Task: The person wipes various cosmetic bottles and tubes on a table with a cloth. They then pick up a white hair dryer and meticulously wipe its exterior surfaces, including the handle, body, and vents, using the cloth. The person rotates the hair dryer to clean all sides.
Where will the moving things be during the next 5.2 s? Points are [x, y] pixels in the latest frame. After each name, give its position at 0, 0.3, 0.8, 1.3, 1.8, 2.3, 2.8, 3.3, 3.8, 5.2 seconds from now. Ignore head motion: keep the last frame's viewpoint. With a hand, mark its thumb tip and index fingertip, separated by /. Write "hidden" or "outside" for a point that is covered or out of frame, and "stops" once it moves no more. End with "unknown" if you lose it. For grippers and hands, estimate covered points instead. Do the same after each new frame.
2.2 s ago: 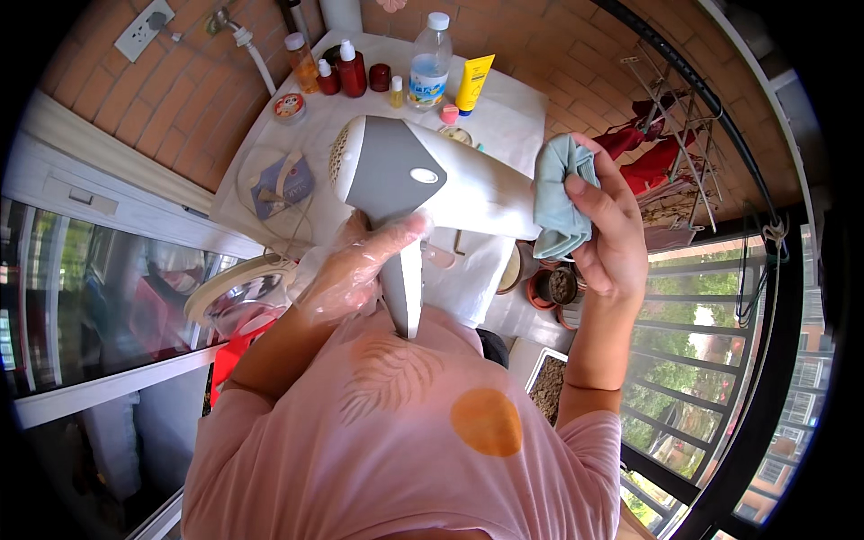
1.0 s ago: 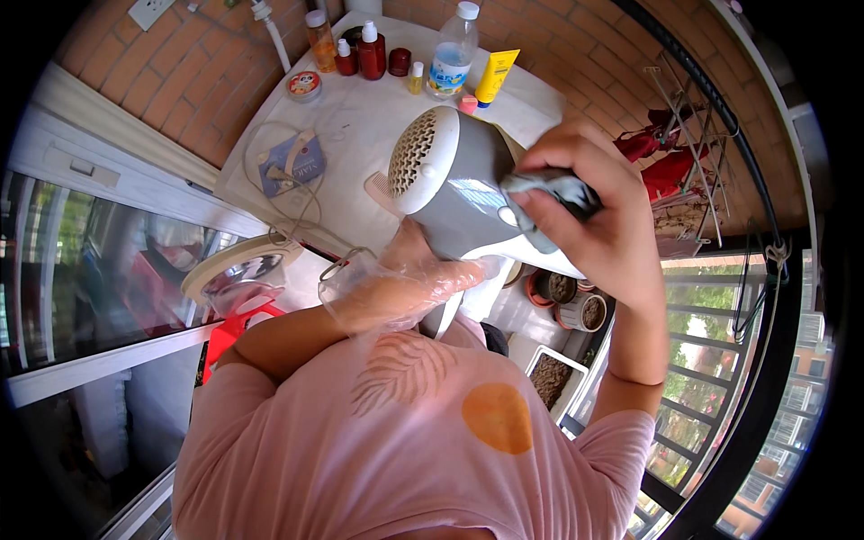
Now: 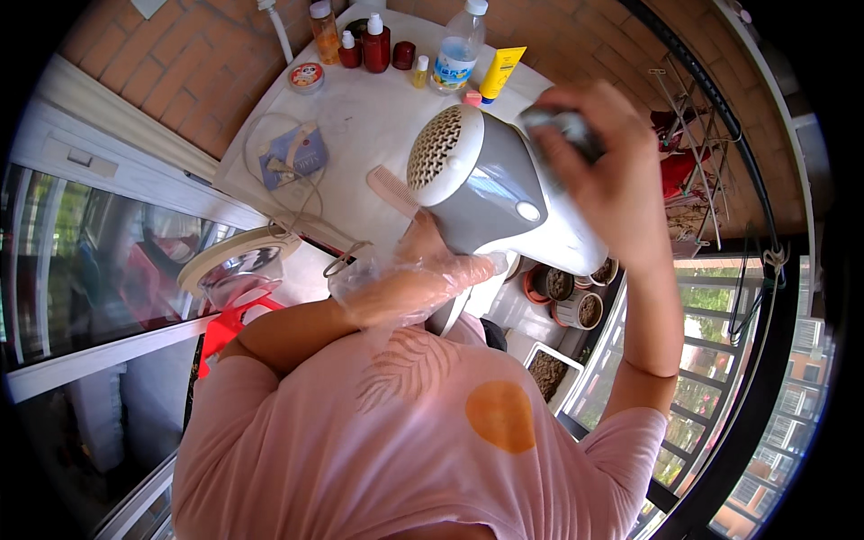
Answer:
white and grey hair dryer: [499, 196] [485, 184] [489, 188] [489, 188] [489, 187] [482, 181] [446, 173] [412, 169] [429, 218] [408, 212]
light blue-green cloth: [564, 130] [580, 241] [570, 231] [555, 232] [571, 234] [651, 206] [513, 209] [529, 201] [536, 205] [447, 255]
left hand: [495, 268]/[495, 201] [487, 259]/[484, 195] [487, 269]/[493, 208] [486, 272]/[489, 211] [485, 264]/[482, 203] [474, 250]/[453, 202] [440, 257]/[443, 235] [415, 236]/[413, 229] [433, 239]/[427, 208] [428, 239]/[417, 215]
right hand: [541, 143]/[541, 116] [561, 235]/[568, 204] [546, 230]/[557, 210] [532, 233]/[535, 209] [548, 232]/[552, 209] [664, 186]/[674, 178] [519, 231]/[519, 200] [524, 204]/[533, 180] [543, 188]/[537, 177] [457, 259]/[443, 230]

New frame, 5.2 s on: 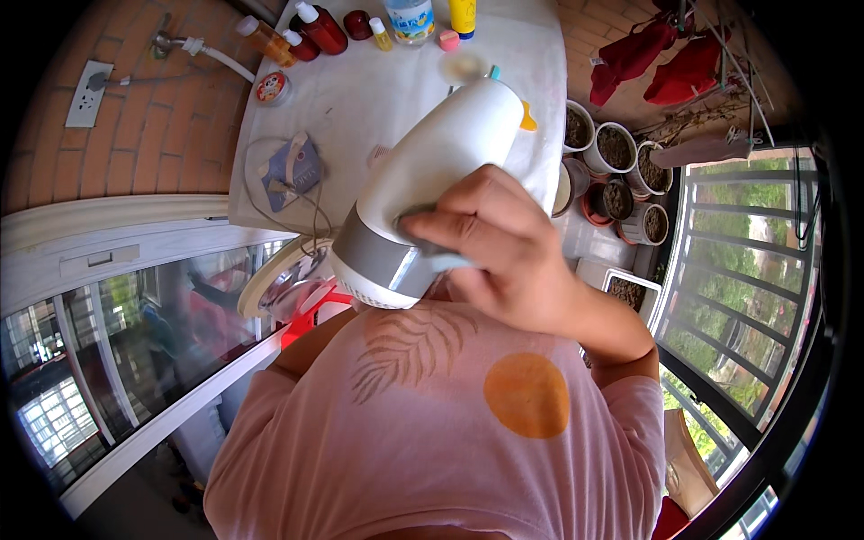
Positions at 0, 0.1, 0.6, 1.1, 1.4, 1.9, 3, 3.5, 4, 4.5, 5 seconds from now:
white and grey hair dryer: [412, 189] [408, 191] hidden hidden hidden hidden [368, 196] [390, 209] [372, 191] [356, 185] [355, 195]
light blue-green cloth: [439, 250] [469, 208] [477, 174] [502, 139] [468, 165] [471, 147] [466, 162] [518, 103] [527, 142] [507, 145] [456, 187]
right hand: [457, 247]/[422, 226] [473, 208]/[445, 181] [474, 179]/[454, 153] [504, 122]/[501, 106] [461, 150]/[462, 126] [457, 152]/[449, 126] [453, 161]/[447, 135] [508, 94]/[506, 86] [512, 134]/[514, 120] [502, 136]/[503, 122] [452, 197]/[450, 169]

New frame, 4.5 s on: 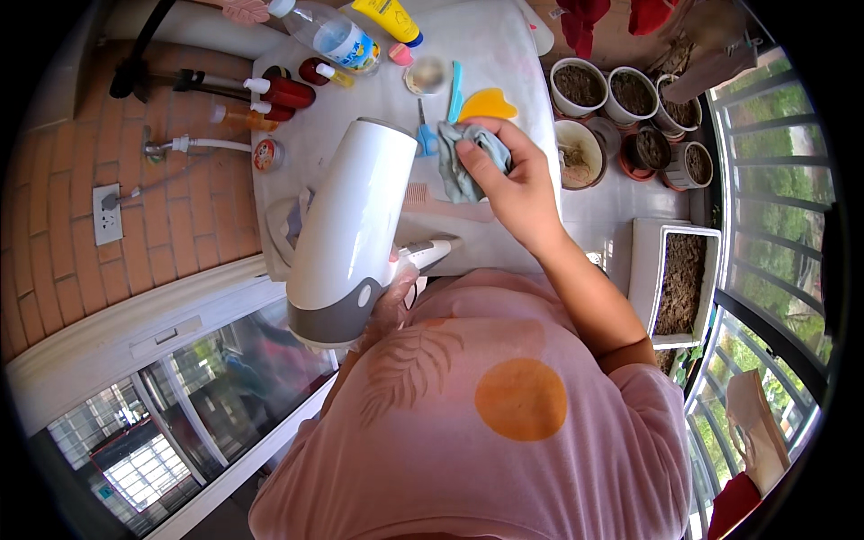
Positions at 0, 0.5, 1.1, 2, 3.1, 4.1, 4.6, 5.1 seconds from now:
white and grey hair dryer: [348, 236] [350, 246] [448, 235] [464, 237] [432, 281] [381, 247] [342, 256] [308, 272]
light blue-green cloth: [467, 159] [413, 230] [459, 268] [436, 322] [521, 118] [466, 165] [446, 184] [374, 226]
left hand: [401, 269]/[370, 240] [386, 283]/[356, 253] [483, 252]/[442, 208] [484, 280]/[440, 224] [420, 281]/[412, 217] [300, 240]/[305, 207] [284, 234]/[283, 175] [279, 268]/[245, 183]
right hand: [457, 152]/[456, 135] [417, 237]/[395, 217] [475, 267]/[433, 251] [467, 317]/[409, 310] [524, 84]/[506, 55] [420, 217]/[413, 175] [457, 165]/[434, 136] [385, 228]/[355, 198]

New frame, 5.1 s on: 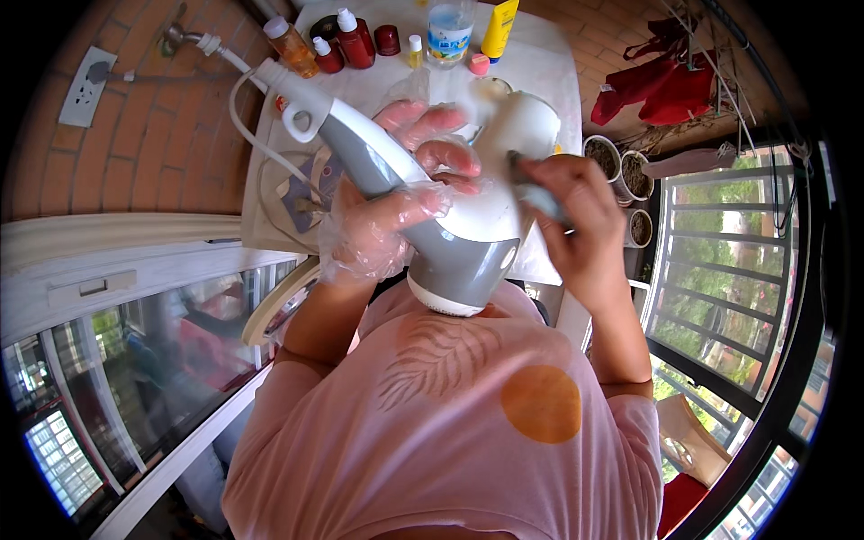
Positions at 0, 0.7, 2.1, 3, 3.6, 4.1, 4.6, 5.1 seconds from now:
white and grey hair dryer: [473, 216] [478, 209] [502, 171] [461, 241] [464, 251] [461, 226] [457, 249] [455, 250]
light blue-green cloth: [536, 196] [545, 196] [581, 128] [526, 160] [485, 185] [458, 266] [490, 202] [490, 179]
left hand: [427, 203]/[411, 92] [387, 158]/[370, 146] [413, 138]/[389, 133] [456, 119]/[496, 133] [475, 160]/[491, 137] [455, 112]/[501, 150] [449, 137]/[483, 159] [447, 133]/[487, 168]
right hand: [536, 201]/[536, 165] [561, 176]/[548, 158] [569, 128]/[570, 119] [515, 187]/[509, 181] [483, 206]/[476, 177] [478, 258]/[467, 232] [492, 215]/[486, 191] [482, 208]/[479, 185]

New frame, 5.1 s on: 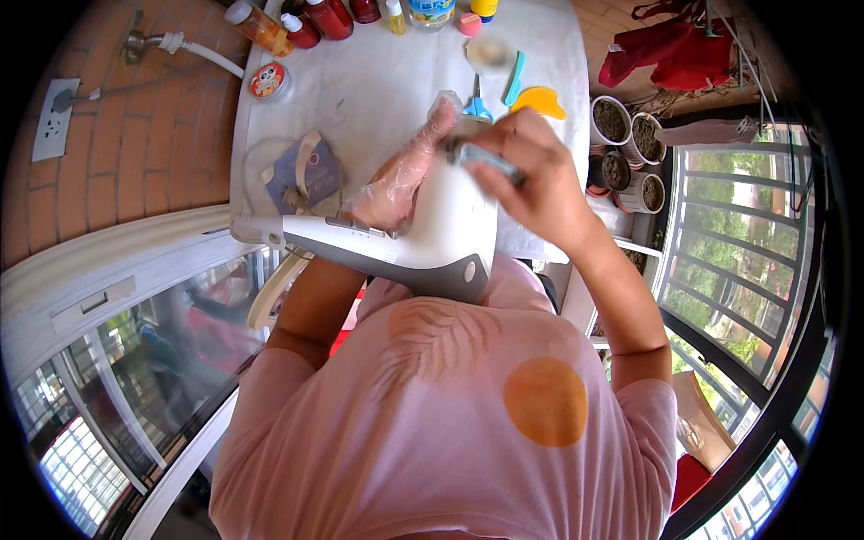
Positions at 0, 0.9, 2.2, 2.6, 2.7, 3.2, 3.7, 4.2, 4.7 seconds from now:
white and grey hair dryer: [448, 236] [447, 233] [414, 149] [421, 128] [434, 124] [446, 124] [471, 107] [434, 61] [408, 62]
light blue-green cloth: [483, 158] [500, 150] [482, 226] [476, 183] [502, 191] [526, 177] [550, 162] [575, 148] [546, 120]
left hand: [432, 106]/[482, 142] [437, 134]/[467, 149] [342, 43]/[451, 43] [366, 13]/[466, 24] [363, 9]/[467, 19] outside/[477, 15] [408, 145]/[402, 76] [393, 85]/[358, 56] [373, 72]/[319, 35]
right hand: [476, 191]/[470, 167] [490, 145]/[495, 121] [479, 216]/[452, 196] [482, 188]/[457, 160] [502, 183]/[488, 157] [520, 188]/[472, 128] [546, 185]/[488, 115] [541, 153]/[548, 111] [508, 145]/[503, 101]

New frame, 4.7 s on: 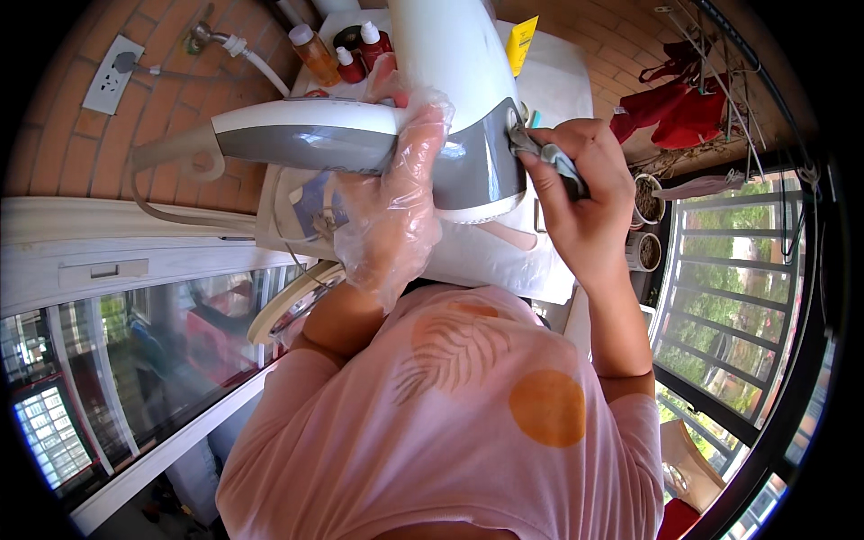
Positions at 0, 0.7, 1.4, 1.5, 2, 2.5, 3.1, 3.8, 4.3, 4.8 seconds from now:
white and grey hair dryer: [459, 108] [466, 105] [467, 96] [459, 107] [469, 122] [479, 136] [486, 177] [464, 174] [463, 177] [447, 169]
light blue-green cloth: [553, 162] [525, 194] [481, 223] [533, 186] [533, 141] [516, 187] [556, 83] [555, 146] [507, 121] [459, 241]
left hand: [436, 111]/[392, 74] [410, 102]/[408, 87] [398, 106]/[391, 86] [402, 119]/[389, 97] [414, 134]/[411, 108] [419, 140]/[427, 113] [424, 174]/[429, 145] [394, 194]/[396, 162] [399, 184]/[410, 161] [366, 166]/[401, 151]
right hand: [523, 181]/[524, 145] [517, 215]/[507, 180] [497, 217]/[489, 189] [518, 197]/[510, 171] [512, 165]/[510, 135] [511, 178]/[504, 148] [536, 114]/[531, 77] [550, 154]/[557, 129] [526, 143]/[520, 126] [480, 194]/[485, 181]

